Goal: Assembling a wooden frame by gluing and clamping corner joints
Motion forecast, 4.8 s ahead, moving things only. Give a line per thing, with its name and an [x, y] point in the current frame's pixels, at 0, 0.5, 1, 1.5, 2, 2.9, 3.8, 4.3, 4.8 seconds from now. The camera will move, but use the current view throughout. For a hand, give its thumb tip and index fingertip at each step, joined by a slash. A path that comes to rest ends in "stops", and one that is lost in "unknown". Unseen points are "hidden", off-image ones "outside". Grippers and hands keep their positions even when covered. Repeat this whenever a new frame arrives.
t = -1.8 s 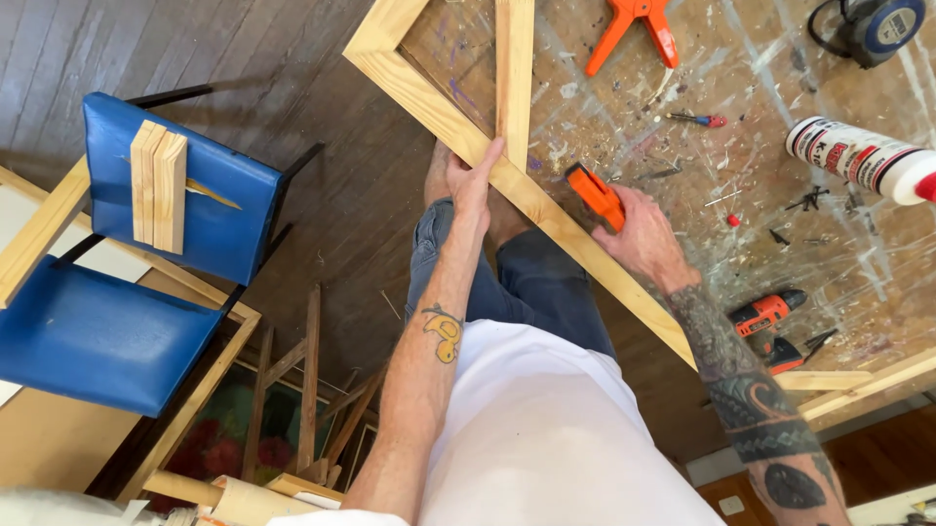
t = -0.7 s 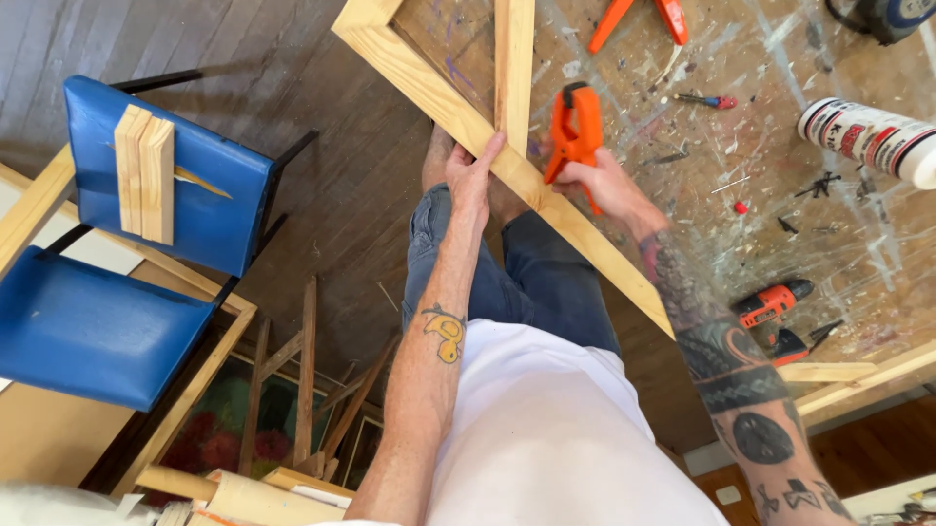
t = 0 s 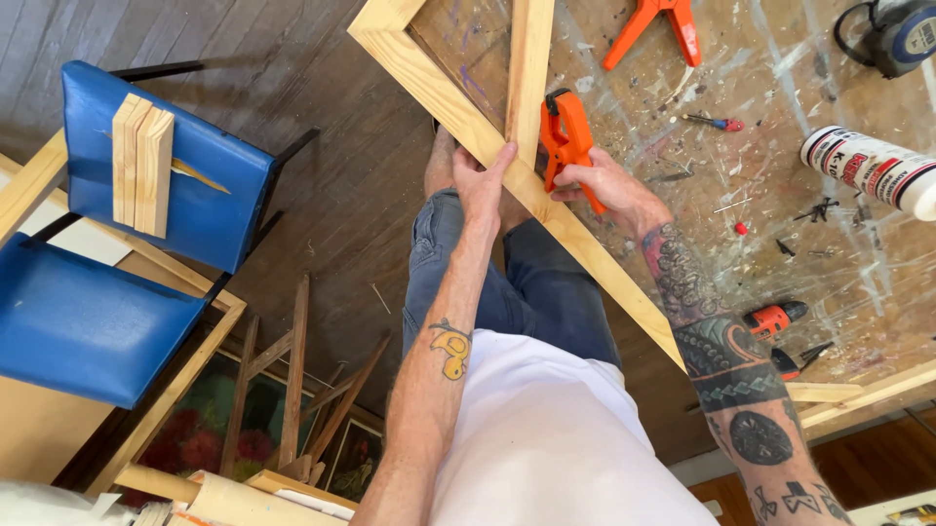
orange spring clamp: [566, 137] [637, 177] [611, 195] [610, 205] [578, 185] [550, 167] [570, 166] stops
orange spring clamp: [658, 19] [658, 19] [658, 19] [658, 19] [658, 19] [658, 19] outside outside outside
left hand: [515, 145]/[479, 140] [475, 157]/[531, 136] [492, 129]/[541, 129] [507, 134]/[535, 132] [477, 128]/[535, 133] [498, 131]/[530, 133] [486, 137]/[549, 135] outside outside
right hand: [550, 182]/[546, 158] [624, 205]/[658, 171] [598, 219]/[649, 180] [603, 243]/[633, 199] [587, 207]/[602, 183] [548, 188]/[579, 167] [647, 30]/outside [648, 62]/[661, 58] [619, 55]/[641, 28]

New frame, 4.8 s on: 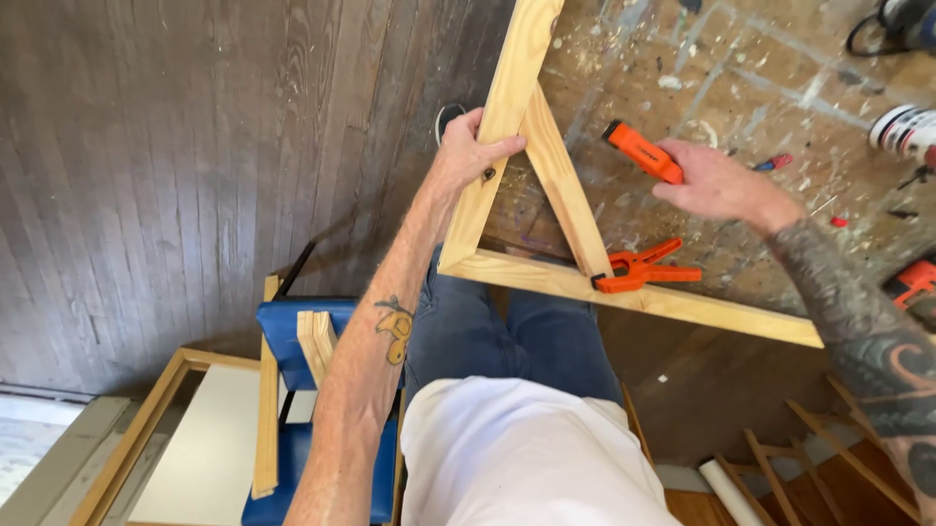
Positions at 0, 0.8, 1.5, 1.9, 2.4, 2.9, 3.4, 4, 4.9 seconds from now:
orange spring clamp: [643, 152] [519, 222] [511, 241] [558, 223] [442, 200] [376, 124] [394, 80] [455, 104] [461, 100]
left hand: [523, 144]/[511, 122] [561, 215]/[533, 164] [557, 227]/[544, 188] [602, 201]/[579, 159] [482, 234]/[451, 182] [449, 90]/[530, 51] [473, 53]/[534, 87] [466, 58]/[531, 100] [470, 55]/[535, 97]
right hand: [652, 192]/[660, 150] [490, 278]/[495, 226] [467, 287]/[498, 232] [522, 259]/[538, 217] [381, 236]/[416, 188] [327, 116]/[350, 116] [361, 60]/[363, 78] [428, 73]/[425, 88] [436, 68]/[421, 88]

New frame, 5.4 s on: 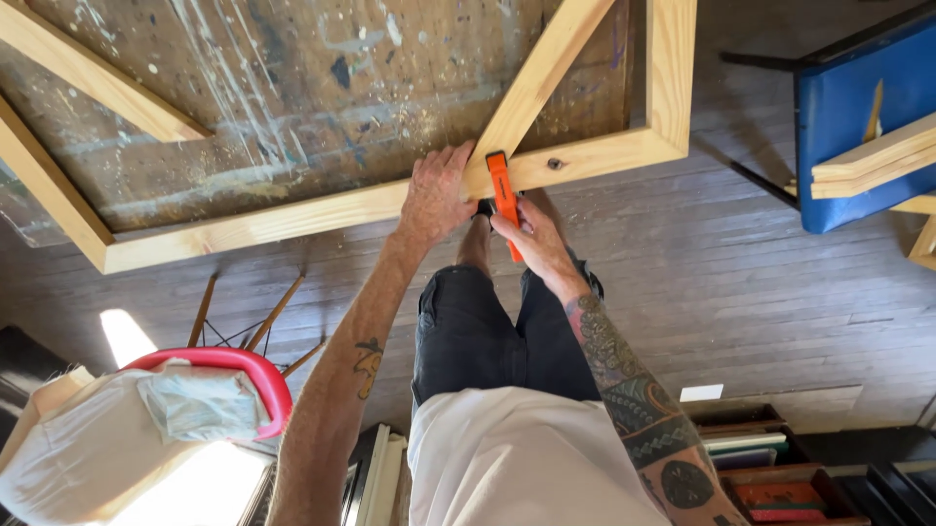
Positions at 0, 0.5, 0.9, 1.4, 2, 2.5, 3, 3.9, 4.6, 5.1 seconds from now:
left hand: [472, 204]/[473, 141] [466, 188]/[464, 129] [473, 148]/[474, 135] [472, 149]/[480, 135] [525, 90]/[496, 48] outside outside outside/[604, 7] outside outside
right hand: [491, 217]/[502, 201] [482, 204]/[505, 184] [538, 153]/[543, 146] [502, 133]/[497, 128] outside outside outside outside outside outside

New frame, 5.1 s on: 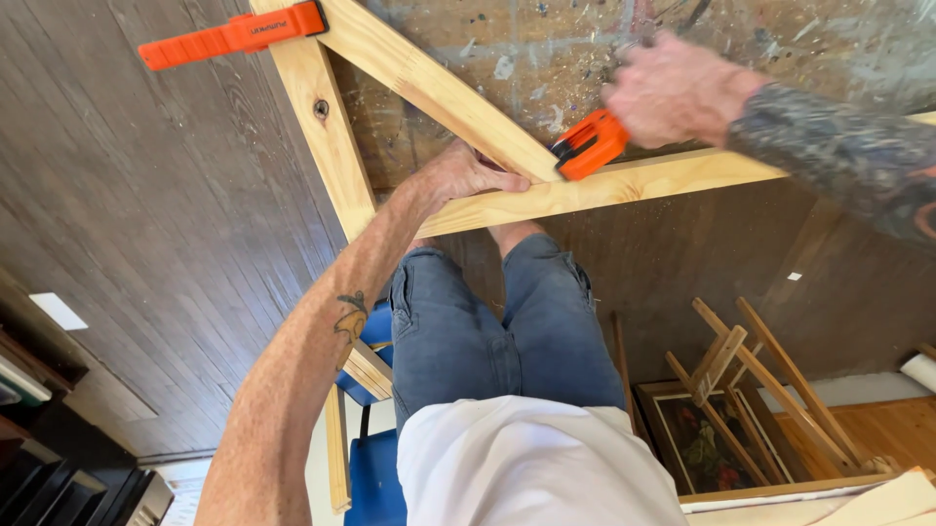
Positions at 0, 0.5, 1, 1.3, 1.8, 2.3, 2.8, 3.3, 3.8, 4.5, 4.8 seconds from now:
orange spring clamp: [592, 145] [578, 258] [564, 205] [562, 207] [560, 230] stops
left hand: [525, 189]/[516, 167] [530, 189]/[522, 155] [542, 192]/[530, 158] [543, 190]/[531, 159] [538, 186]/[526, 159] [545, 182]/[529, 159] [531, 187]/[517, 160] [522, 196]/[511, 176] [503, 191]/[509, 180] [903, 195]/[866, 154] outside
right hand: [638, 113]/[653, 111] [557, 268]/[578, 275] [539, 213]/[554, 237] [537, 207]/[556, 232] [608, 239]/[623, 197] [581, 206]/[581, 163] [570, 176]/[567, 168] [600, 165]/[590, 160] [787, 226]/[750, 273] outside outside

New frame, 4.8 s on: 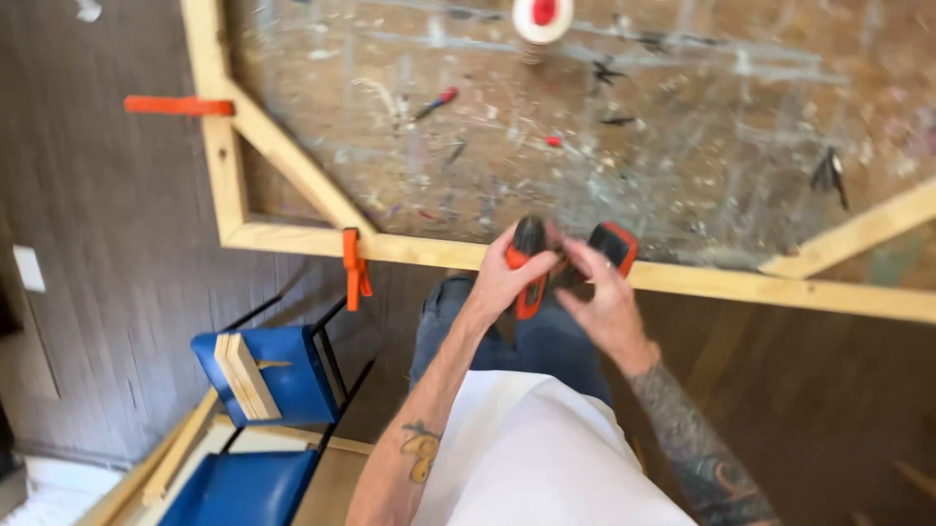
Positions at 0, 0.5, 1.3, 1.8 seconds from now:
orange and black cordless drill: [553, 263] [447, 323] [393, 313] [367, 347]
thin metal drill bit: [524, 133] [524, 133] [538, 120] [547, 112]
left hand: [551, 253]/[543, 228] [408, 328]/[447, 286] [398, 337]/[383, 286] [330, 334]/[355, 323]
right hand: [557, 292]/[567, 242] [513, 155]/[534, 158] [528, 143]/[530, 144] [545, 126]/[552, 120]

